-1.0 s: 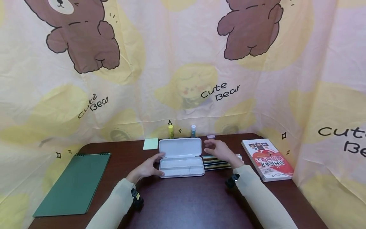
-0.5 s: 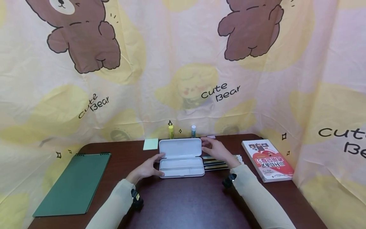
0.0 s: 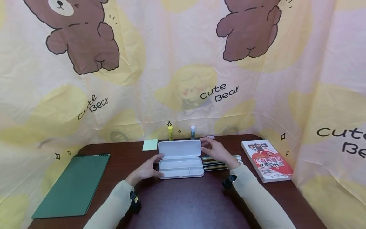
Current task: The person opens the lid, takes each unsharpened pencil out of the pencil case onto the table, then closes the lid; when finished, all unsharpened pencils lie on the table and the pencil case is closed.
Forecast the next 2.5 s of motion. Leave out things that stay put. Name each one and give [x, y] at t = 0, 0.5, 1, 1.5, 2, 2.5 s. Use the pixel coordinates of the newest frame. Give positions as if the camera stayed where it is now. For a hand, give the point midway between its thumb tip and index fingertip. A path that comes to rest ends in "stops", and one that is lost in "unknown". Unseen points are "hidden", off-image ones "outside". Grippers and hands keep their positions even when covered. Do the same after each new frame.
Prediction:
left hand: [167, 165] [165, 166] [164, 163] [161, 158] [163, 164] [165, 168]
right hand: [203, 145] [204, 146] [204, 148] [204, 154] [203, 162] [203, 166]

